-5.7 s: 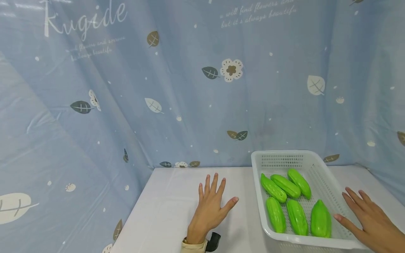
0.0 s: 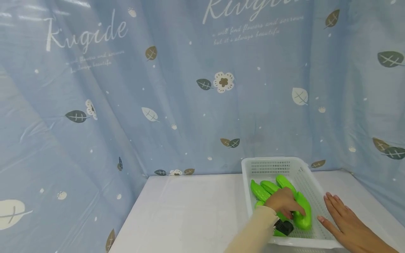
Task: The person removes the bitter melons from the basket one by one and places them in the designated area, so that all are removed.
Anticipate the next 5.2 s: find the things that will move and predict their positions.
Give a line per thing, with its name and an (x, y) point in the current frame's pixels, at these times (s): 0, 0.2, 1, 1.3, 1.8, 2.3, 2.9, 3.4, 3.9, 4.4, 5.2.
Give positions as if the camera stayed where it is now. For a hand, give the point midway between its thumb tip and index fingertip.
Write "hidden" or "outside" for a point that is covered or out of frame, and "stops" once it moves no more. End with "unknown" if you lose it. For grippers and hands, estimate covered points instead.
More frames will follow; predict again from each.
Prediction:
green bitter melon: (302, 212) (299, 207) (292, 194) (286, 189) (277, 185) (267, 181) (254, 178) (243, 177) (236, 179) (232, 184) (230, 192)
left hand: (303, 215) (299, 212) (289, 194) (283, 189) (273, 184) (263, 181) (249, 178) (238, 178) (231, 180) (227, 185) (226, 194)

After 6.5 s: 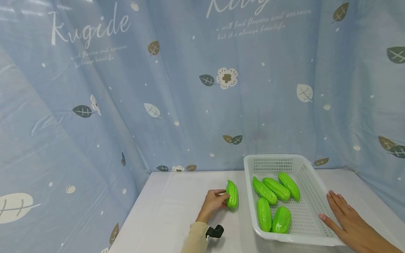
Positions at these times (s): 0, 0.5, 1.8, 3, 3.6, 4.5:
left hand: (228, 196) (228, 196) (215, 187) (234, 166) (254, 161) (268, 179)

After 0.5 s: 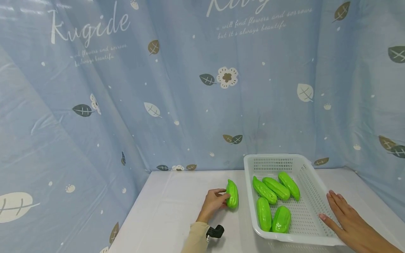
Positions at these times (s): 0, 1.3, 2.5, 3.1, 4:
left hand: (228, 195) (215, 186) (234, 166) (254, 161) (268, 179)

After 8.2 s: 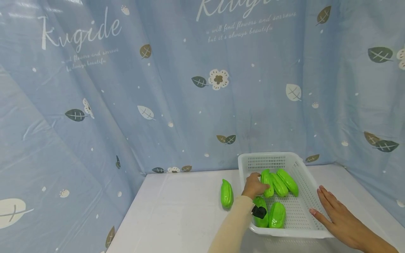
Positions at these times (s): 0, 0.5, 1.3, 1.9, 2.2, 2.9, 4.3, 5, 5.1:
green bitter melon: (268, 183) (269, 182) (269, 177) (262, 175) (256, 174) (240, 174) (216, 177) (214, 184) (213, 185)
left hand: (265, 182) (268, 180) (266, 175) (258, 174) (252, 173) (236, 174) (210, 179) (209, 186) (208, 186)

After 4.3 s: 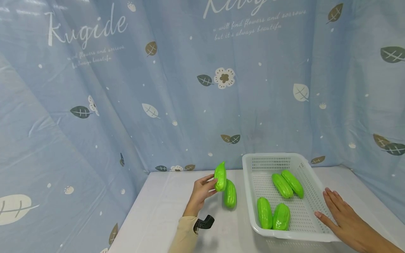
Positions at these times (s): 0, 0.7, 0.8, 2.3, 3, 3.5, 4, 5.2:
green bitter melon: (220, 177) (218, 184) (217, 185) (217, 191) (218, 192) (218, 192) (219, 193) (219, 196)
left hand: (214, 179) (212, 185) (212, 186) (212, 192) (213, 193) (213, 193) (214, 193) (204, 186)

